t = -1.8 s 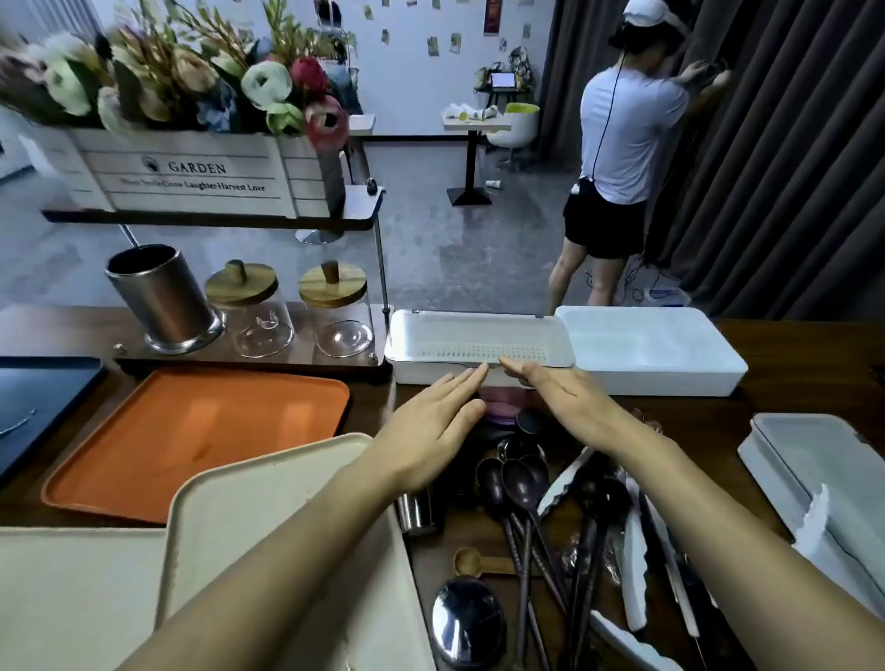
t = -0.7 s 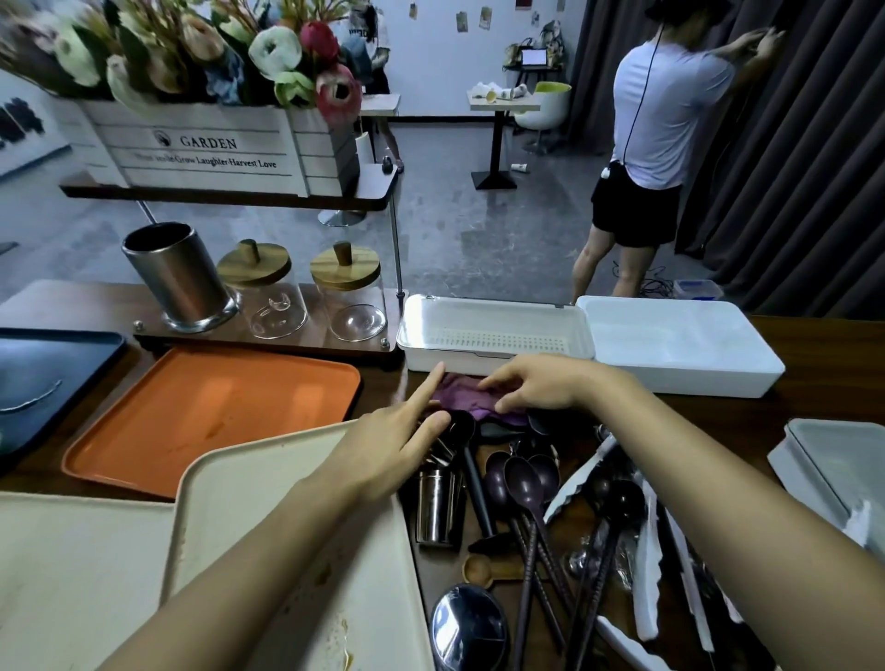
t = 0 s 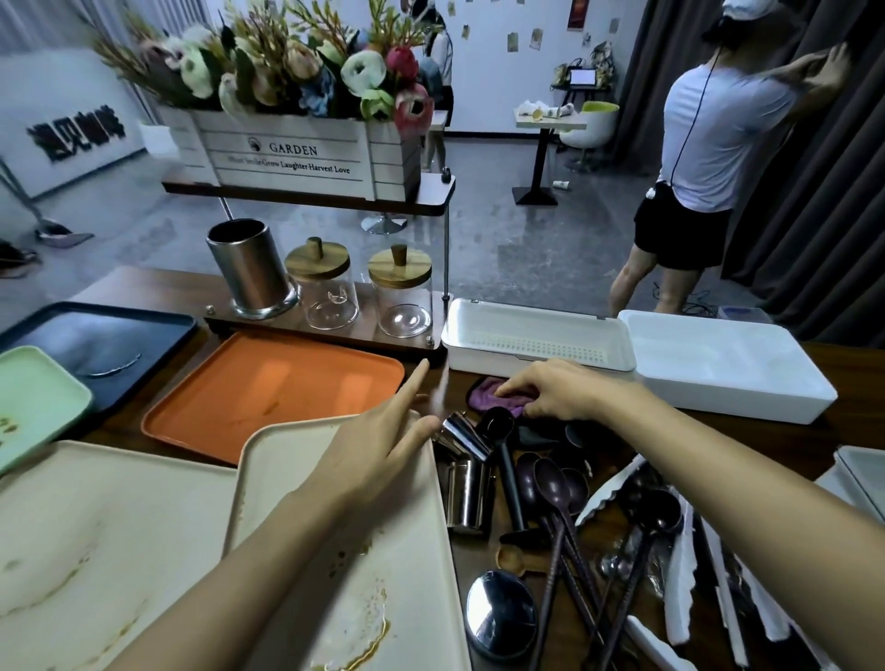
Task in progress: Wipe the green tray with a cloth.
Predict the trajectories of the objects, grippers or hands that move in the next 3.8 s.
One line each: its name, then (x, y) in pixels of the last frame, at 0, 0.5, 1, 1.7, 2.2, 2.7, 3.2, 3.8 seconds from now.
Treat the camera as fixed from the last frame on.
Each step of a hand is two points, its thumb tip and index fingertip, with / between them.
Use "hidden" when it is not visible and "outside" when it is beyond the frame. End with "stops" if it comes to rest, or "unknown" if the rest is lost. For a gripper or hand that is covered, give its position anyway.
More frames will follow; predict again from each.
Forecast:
purple cloth with black trim: (501, 398) (495, 382) (375, 366) outside outside outside outside outside
light green tray: (30, 401) (30, 401) (30, 401) (30, 401) (30, 401) (30, 401) outside outside
left hand: (435, 414)/(425, 352) (374, 429)/(377, 378) (288, 430)/(297, 380) outside outside outside outside outside
right hand: (526, 411)/(494, 387) (532, 379)/(498, 359) (437, 360)/(414, 330) outside (26, 454)/outside outside outside outside

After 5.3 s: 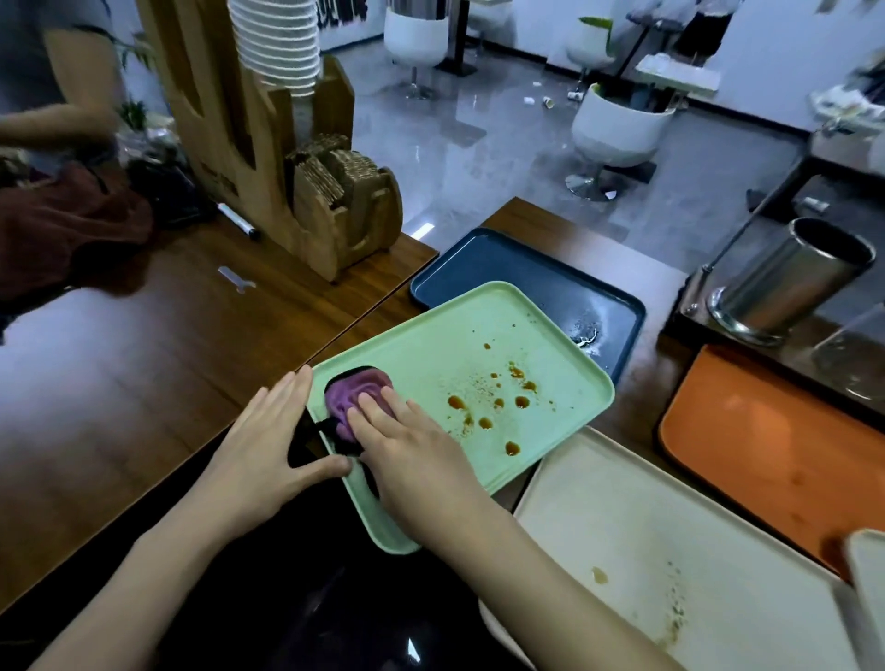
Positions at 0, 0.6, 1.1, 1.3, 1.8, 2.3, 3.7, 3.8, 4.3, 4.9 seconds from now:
purple cloth with black trim: (359, 404) (424, 348) (360, 421) (374, 433) (354, 388) (378, 436) (500, 366) (494, 366) (367, 408) (488, 325)
right hand: (360, 460)/(353, 404) (420, 377)/(418, 332) (375, 488)/(359, 435) (383, 518)/(371, 458) (357, 427)/(342, 382) (385, 521)/(377, 460) (508, 404)/(494, 356) (498, 407)/(483, 358) (377, 480)/(359, 422) (492, 356)/(481, 319)

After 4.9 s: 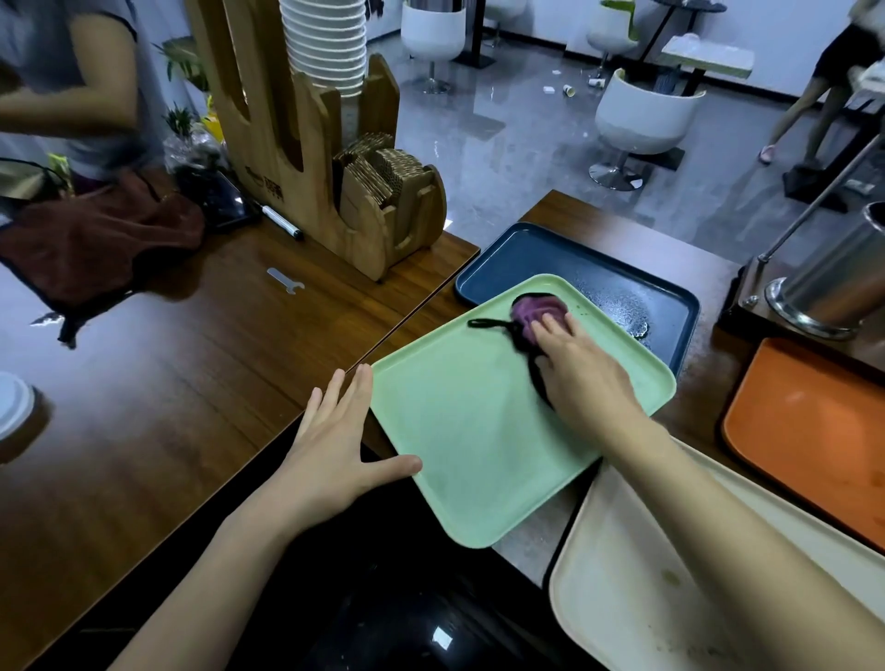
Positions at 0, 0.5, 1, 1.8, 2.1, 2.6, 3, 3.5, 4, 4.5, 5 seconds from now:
purple cloth with black trim: (539, 321) (548, 315) (453, 337) (502, 298) (478, 322) (555, 290) (598, 329) (546, 352) (601, 336) (518, 397) (500, 399)
left hand: (421, 458)/(367, 360) (458, 429)/(390, 334) (480, 418)/(414, 328) (473, 407)/(406, 321) (472, 407)/(407, 323) (474, 407)/(407, 320) (479, 401)/(420, 314) (517, 383)/(516, 327) (513, 382)/(513, 328) (479, 387)/(509, 331) (399, 375)/(386, 335)
right hand: (545, 353)/(531, 315) (545, 347)/(536, 316) (461, 384)/(447, 353) (501, 343)/(497, 304) (479, 375)/(475, 328) (556, 319)/(552, 288) (594, 366)/(591, 323) (562, 419)/(547, 370) (606, 369)/(594, 329) (526, 452)/(508, 407) (519, 468)/(502, 414)

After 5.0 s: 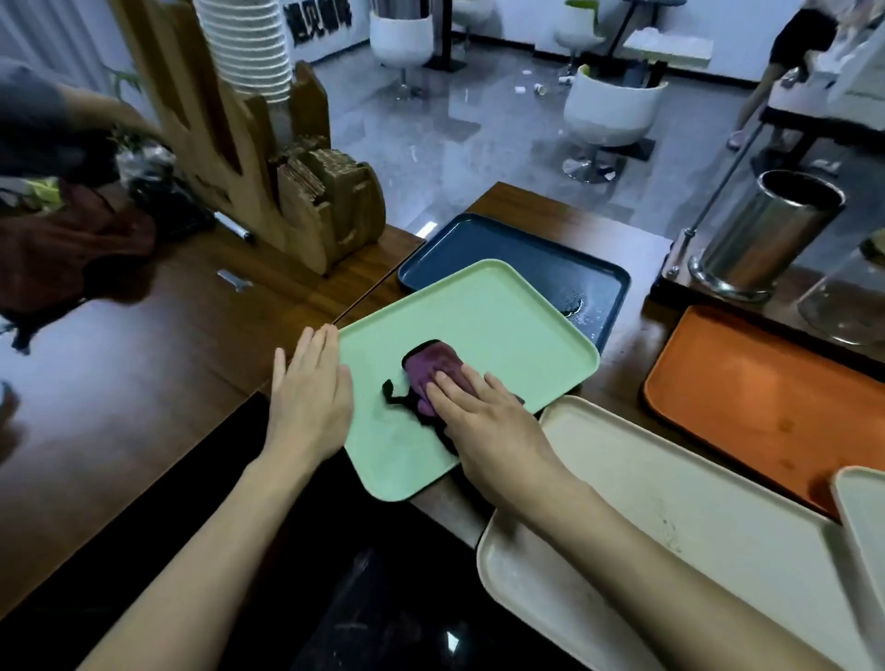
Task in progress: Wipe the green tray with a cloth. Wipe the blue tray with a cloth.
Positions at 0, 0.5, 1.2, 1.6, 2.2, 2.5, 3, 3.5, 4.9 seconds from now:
purple cloth with black trim: (434, 376) (397, 395) (371, 411) (362, 381) (458, 288) (501, 288) (459, 266) (459, 314) (504, 268)
light green tray: (454, 374) (455, 374) (459, 377) (461, 376) (466, 346) (469, 353) (469, 359) (412, 414) (401, 412)
left hand: (338, 360)/(326, 324) (335, 362)/(333, 331) (339, 354)/(333, 328) (333, 345)/(334, 326) (358, 370)/(335, 319) (356, 370)/(339, 323) (354, 375)/(337, 323) (269, 373)/(284, 321) (452, 284)/(429, 260)
right hand: (455, 440)/(435, 390) (429, 447)/(401, 405) (383, 486)/(363, 439) (355, 432)/(343, 385) (474, 317)/(454, 286) (508, 323)/(491, 288) (472, 291)/(455, 266) (452, 358)/(455, 330) (514, 294)/(502, 275)

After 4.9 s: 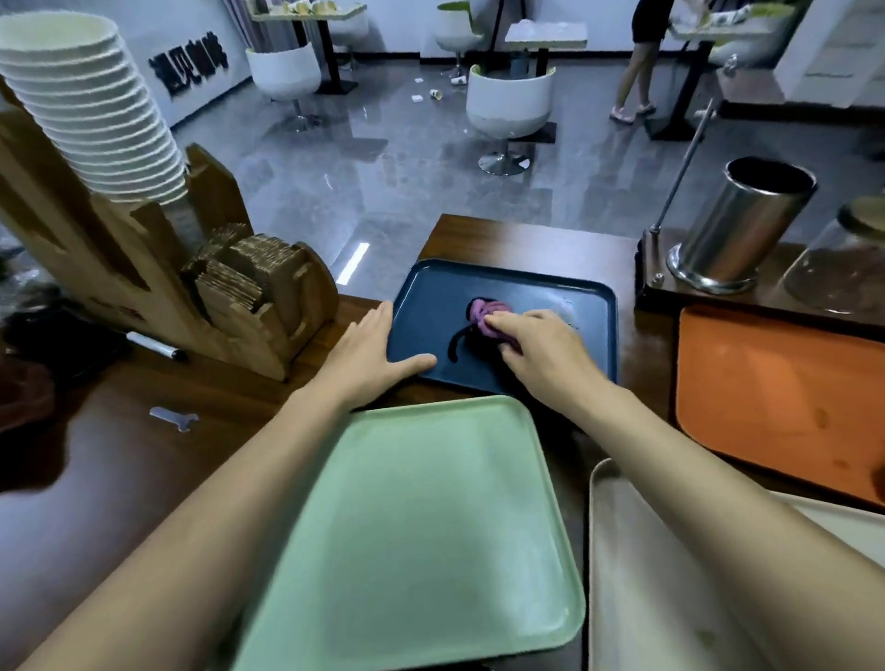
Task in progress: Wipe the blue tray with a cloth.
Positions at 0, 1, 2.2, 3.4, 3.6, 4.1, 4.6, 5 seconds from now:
purple cloth with black trim: (488, 322) (411, 316) (480, 341) (528, 288) (448, 294) (427, 297) (488, 281) (577, 297)
left hand: (436, 355)/(400, 329) (431, 371)/(387, 301) (428, 364)/(403, 305) (431, 368)/(402, 305) (432, 369)/(394, 297) stops
right hand: (508, 349)/(487, 329) (420, 342)/(392, 323) (498, 367)/(463, 342) (526, 315)/(515, 292) (449, 320)/(435, 293) (428, 322)/(418, 299) (481, 302)/(480, 285) (562, 317)/(564, 294)

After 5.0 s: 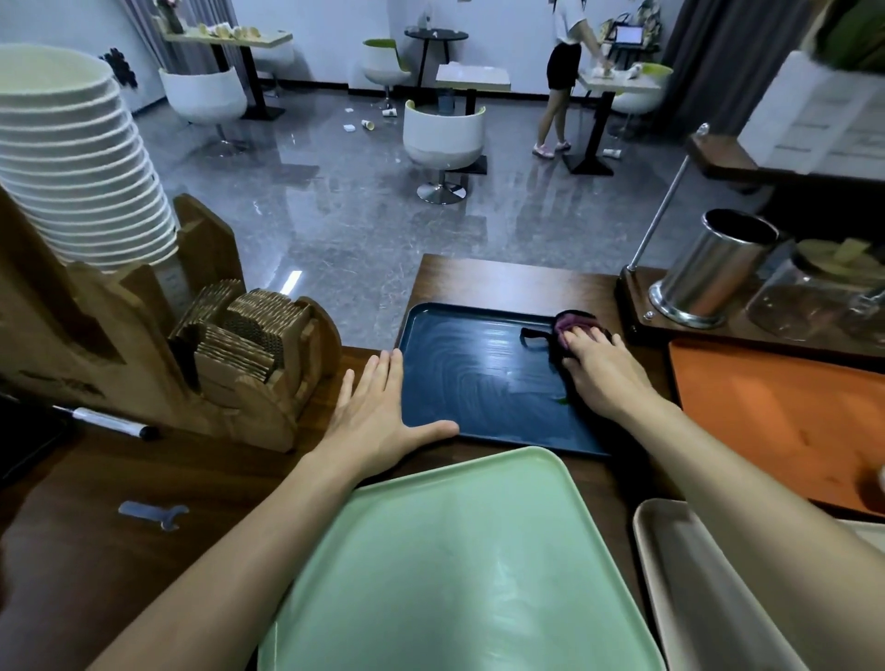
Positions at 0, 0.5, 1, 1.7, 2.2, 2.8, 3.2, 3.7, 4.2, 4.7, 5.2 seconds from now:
purple cloth with black trim: (578, 336) (495, 374) (494, 383) (519, 396) (578, 366) (470, 347) (502, 356) (515, 323) (421, 343) (524, 318) (568, 385)
right hand: (567, 357)/(563, 334) (496, 403)/(486, 364) (518, 424)/(498, 380) (567, 435)/(522, 405) (598, 400)/(582, 364) (487, 387)/(469, 353) (524, 395)/(507, 358) (523, 356)/(511, 324) (441, 374)/(417, 346) (540, 354)/(525, 339) (583, 430)/(566, 386)

